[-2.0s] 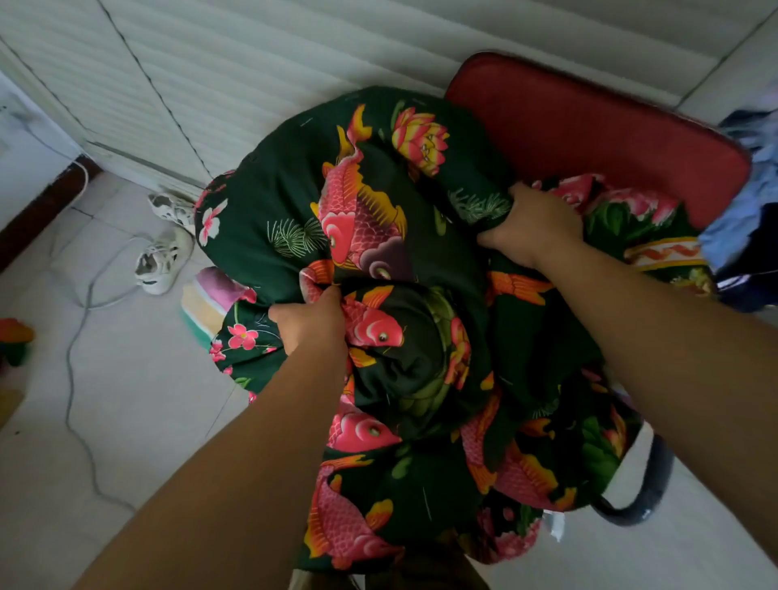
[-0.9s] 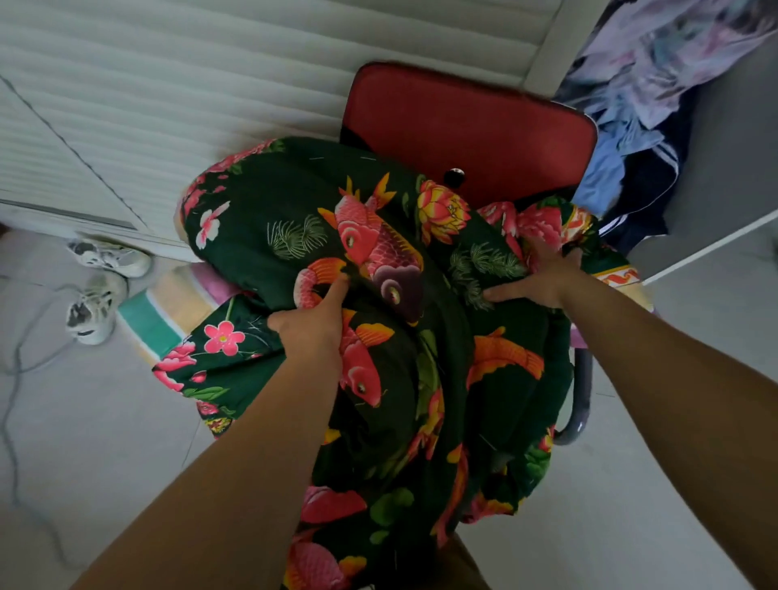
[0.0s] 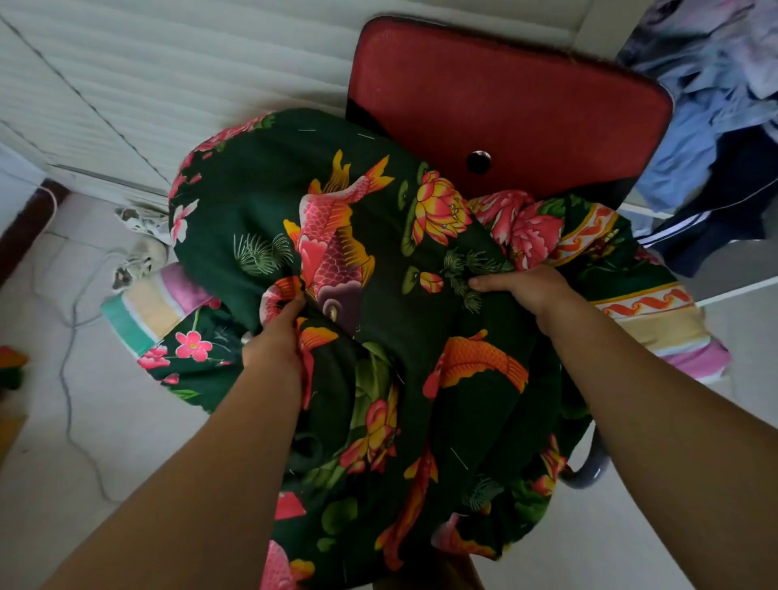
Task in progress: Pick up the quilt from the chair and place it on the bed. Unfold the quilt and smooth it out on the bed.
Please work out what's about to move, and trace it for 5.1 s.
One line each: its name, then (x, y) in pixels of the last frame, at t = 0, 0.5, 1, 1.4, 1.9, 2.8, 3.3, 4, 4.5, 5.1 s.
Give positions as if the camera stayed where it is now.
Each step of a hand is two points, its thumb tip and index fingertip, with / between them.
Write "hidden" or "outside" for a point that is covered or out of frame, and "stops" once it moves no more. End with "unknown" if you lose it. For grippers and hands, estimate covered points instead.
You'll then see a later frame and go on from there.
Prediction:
green quilt with fish and flower print: (401, 347) (381, 354) (231, 412) outside outside hidden hidden outside outside outside
left hand: (303, 297)/(301, 313) (221, 343)/(227, 343) unknown
right hand: (466, 282)/(491, 274) (403, 340)/(414, 328) unknown

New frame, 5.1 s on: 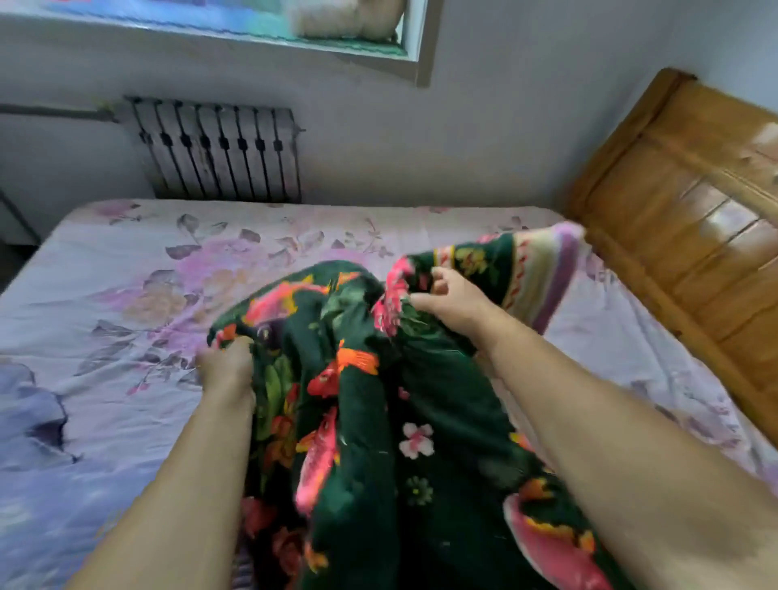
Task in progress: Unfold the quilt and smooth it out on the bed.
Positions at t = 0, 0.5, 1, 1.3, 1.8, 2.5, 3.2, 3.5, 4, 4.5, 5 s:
green quilt with fish and flower print: (395, 420) (375, 453) (375, 453) (375, 453) (375, 453) (407, 510) (491, 560) (623, 528) (601, 401) (483, 461) (483, 461)
left hand: (250, 339)/(248, 338) (352, 384)/(353, 389) (564, 534)/(548, 513) outside outside outside outside outside outside (686, 478)/(659, 461) (666, 527)/(642, 514)
right hand: (407, 295)/(423, 274) (483, 411)/(483, 400) outside outside outside outside outside outside outside (767, 462)/(744, 444) (725, 522)/(695, 503)

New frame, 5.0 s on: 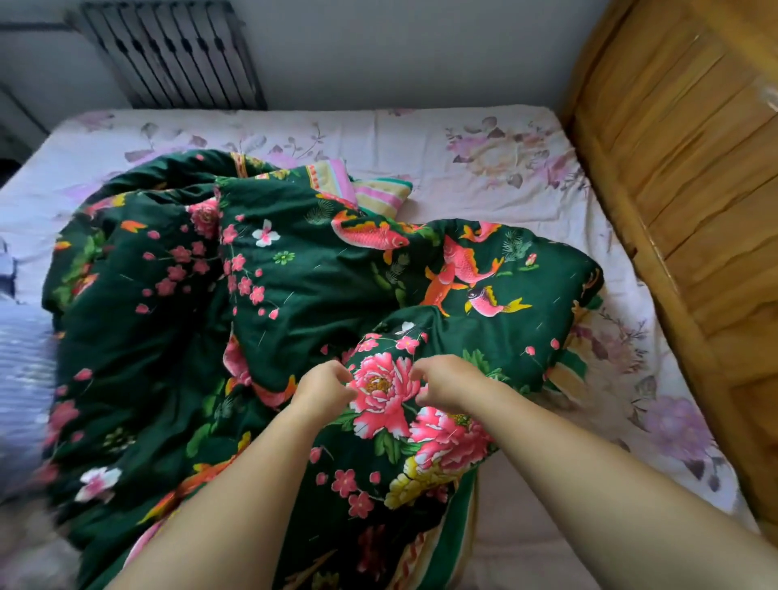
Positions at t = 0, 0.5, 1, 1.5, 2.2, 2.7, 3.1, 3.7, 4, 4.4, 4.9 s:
green quilt with fish and flower print: (304, 341) (304, 341) (284, 362) (306, 327) (344, 299) (340, 317) (340, 317) (348, 319) (348, 319) (347, 315) (349, 312)
left hand: (354, 388)/(349, 378) (215, 470)/(216, 458) (177, 532)/(185, 446) (216, 285)/(206, 287) (394, 302)/(381, 274) (404, 361)/(388, 308) (419, 357)/(401, 299) (421, 355)/(410, 314) (427, 356)/(415, 316) (430, 357)/(419, 314) (430, 355)/(421, 312)
right hand: (419, 394)/(413, 379) (269, 524)/(246, 448) (262, 409)/(258, 396) (380, 220)/(375, 199) (539, 242)/(537, 219) (525, 296)/(514, 267) (520, 296)/(513, 268) (506, 298)/(507, 275) (506, 300)/(505, 278) (508, 304)/(509, 280) (502, 304)/(554, 282)

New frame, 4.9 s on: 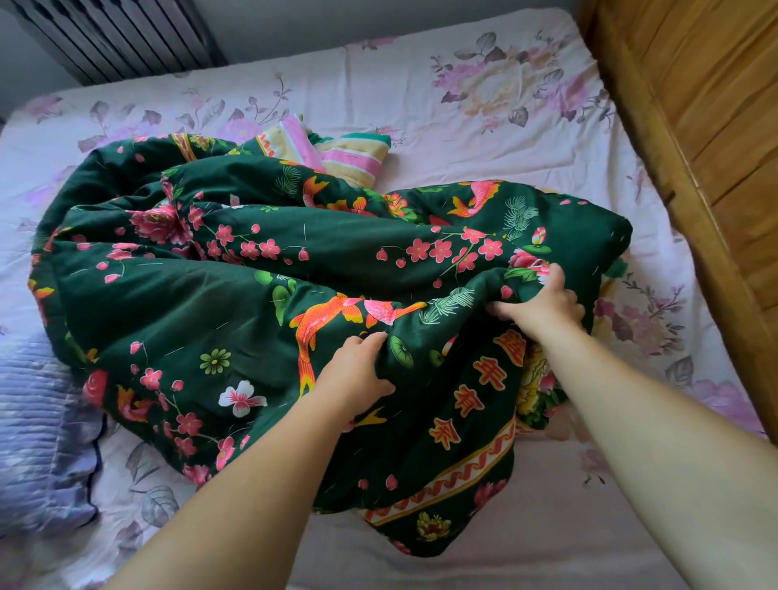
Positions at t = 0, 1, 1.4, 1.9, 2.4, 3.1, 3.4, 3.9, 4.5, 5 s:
green quilt with fish and flower print: (322, 310) (315, 318) (307, 319) (319, 290) (357, 254) (372, 252) (380, 248) (378, 255) (422, 108) outside
left hand: (394, 384)/(384, 326) (385, 392)/(382, 348) (358, 287)/(362, 287) (363, 211)/(363, 226) (349, 205)/(355, 180) (357, 209)/(360, 199) (356, 207)/(358, 198) (365, 219)/(363, 196) outside outside
right hand: (488, 303)/(556, 267) (526, 304)/(563, 296) (480, 274)/(481, 263) (389, 229)/(397, 238) (425, 198)/(424, 195) (429, 224)/(416, 189) (430, 221)/(416, 194) (451, 216)/(445, 205) outside outside

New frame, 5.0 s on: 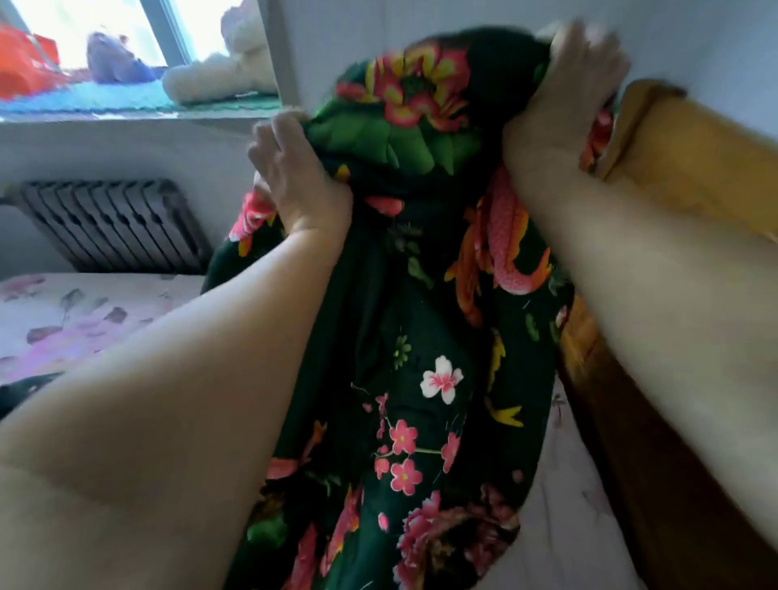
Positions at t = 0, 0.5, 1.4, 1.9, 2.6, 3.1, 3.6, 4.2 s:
green quilt with fish and flower print: (389, 341) (365, 450) (348, 492) (371, 448) (388, 412) (376, 398) (366, 396) (373, 384)
left hand: (328, 164)/(299, 120) (377, 397)/(378, 354) outside/(367, 583) (353, 429)/(347, 435) (386, 447)/(383, 410) (388, 433)/(374, 414) (379, 423)/(372, 404) (363, 314)/(361, 318)
right hand: (547, 106)/(551, 43) (492, 366)/(482, 344) (426, 589)/outside (451, 406)/(463, 422) (429, 385)/(455, 369) (391, 376)/(404, 340) (395, 360)/(405, 338) (396, 355)/(407, 336)

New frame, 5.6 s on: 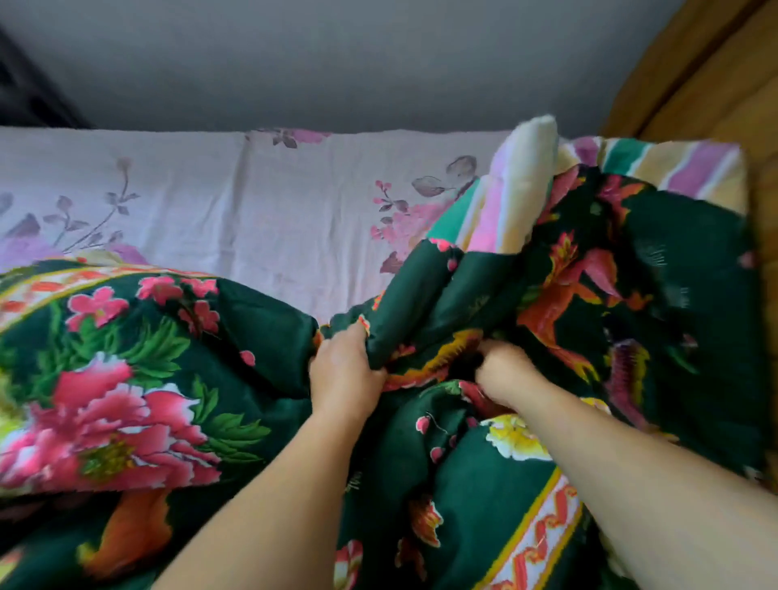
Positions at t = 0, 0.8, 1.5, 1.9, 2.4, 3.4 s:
green quilt with fish and flower print: (407, 414) (343, 578) outside (460, 492) (537, 313) (294, 416)
left hand: (382, 362)/(370, 341) (403, 462)/(350, 412) (183, 575)/(186, 557) (265, 209)/(259, 202) (492, 76)/(467, 36) (103, 376)/(109, 369)
right hand: (476, 363)/(462, 355) (472, 522)/(507, 465) (517, 587)/(553, 567) (761, 260)/outside outside (369, 403)/(393, 341)

